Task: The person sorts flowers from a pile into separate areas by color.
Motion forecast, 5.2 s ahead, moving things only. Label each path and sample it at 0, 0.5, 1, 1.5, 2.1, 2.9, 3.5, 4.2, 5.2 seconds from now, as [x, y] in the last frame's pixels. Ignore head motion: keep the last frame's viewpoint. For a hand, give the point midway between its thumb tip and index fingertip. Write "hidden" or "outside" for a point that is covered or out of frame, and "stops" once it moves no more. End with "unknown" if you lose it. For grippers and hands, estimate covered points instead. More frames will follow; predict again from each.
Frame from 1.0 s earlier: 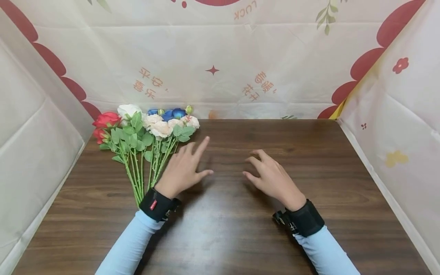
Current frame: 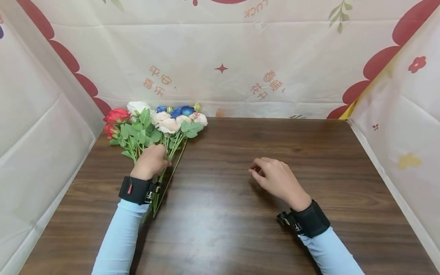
pale pink flower spray: [178, 141] [177, 138] [191, 136] [222, 142] [226, 140] [249, 149] [324, 150] [335, 152] [337, 155]
left hand: [173, 166] [168, 161] [192, 161] [222, 171] [235, 167] [238, 171] [236, 171] [234, 170] [231, 168]
right hand: [257, 172] [256, 171] [251, 174] [234, 183] [227, 193] [254, 195] [325, 188] [353, 185] [344, 171]

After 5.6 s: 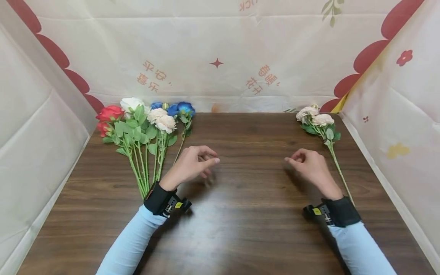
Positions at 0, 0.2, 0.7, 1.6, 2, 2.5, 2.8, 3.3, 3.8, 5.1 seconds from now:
pale pink flower spray: [162, 142] [162, 142] [162, 142] [165, 142] [165, 140] [161, 134] [161, 129] [179, 130] [206, 133] [241, 140]
left hand: [225, 159] [219, 155] [180, 147] [170, 162] [167, 160] [165, 155] [169, 149] [187, 148] [214, 151] [219, 149]
right hand: [296, 160] [277, 159] [245, 159] [244, 156] [243, 156] [243, 157] [243, 156] [239, 159] [217, 173] [248, 169]

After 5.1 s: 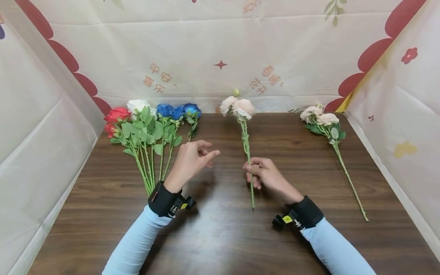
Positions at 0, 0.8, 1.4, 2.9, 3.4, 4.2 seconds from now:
pale pink flower spray: [245, 139] [303, 149] [317, 154] stops
left hand: [223, 149] [224, 151] [225, 152] [228, 156] [224, 153] [194, 138]
right hand: [252, 168] [312, 172] [333, 180] [335, 171] [291, 163] [238, 153]

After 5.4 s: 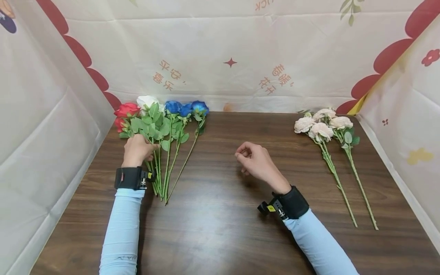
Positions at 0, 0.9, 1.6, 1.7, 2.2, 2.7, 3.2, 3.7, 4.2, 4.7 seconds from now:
white rose with leaves: [151, 125] [151, 124] [150, 117] [150, 113] [171, 115] [208, 121] [221, 120] [222, 120] [243, 126] [274, 131]
left hand: [162, 149] [162, 150] [162, 143] [163, 140] [182, 142] [215, 151] [230, 153] stops
right hand: [243, 155] [243, 155] [244, 155] [244, 155] [245, 156] [237, 163] [225, 172] [227, 172] [249, 171] [279, 171]

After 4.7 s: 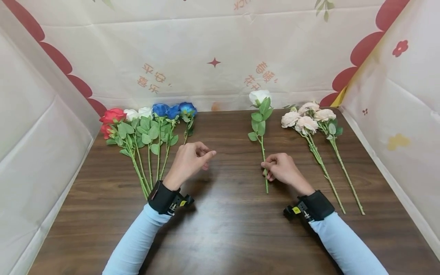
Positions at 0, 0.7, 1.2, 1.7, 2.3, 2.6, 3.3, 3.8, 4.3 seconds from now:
white rose with leaves: [261, 127] [272, 134] stops
left hand: [220, 153] [222, 156] [222, 157] [223, 158] [223, 158] [222, 158] [183, 143] [153, 145] [156, 155]
right hand: [268, 166] [283, 166] [287, 165] [288, 164] [286, 159] [275, 158] [238, 153] [232, 154] [234, 155]

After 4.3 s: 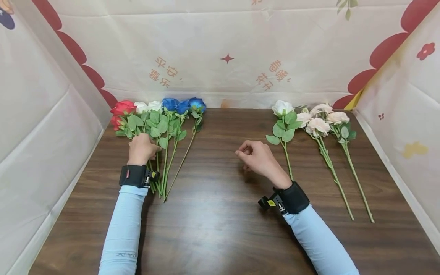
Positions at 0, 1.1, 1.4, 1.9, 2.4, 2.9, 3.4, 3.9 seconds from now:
white rose with leaves: [155, 128] [150, 119] [150, 112] [193, 120] [216, 120] [219, 117] [241, 122] [263, 127]
left hand: [165, 150] [160, 138] [162, 134] [200, 143] [223, 149] [227, 147] stops
right hand: [243, 154] [246, 154] [248, 152] [243, 156] [225, 169] [225, 171] [248, 163] [270, 162]

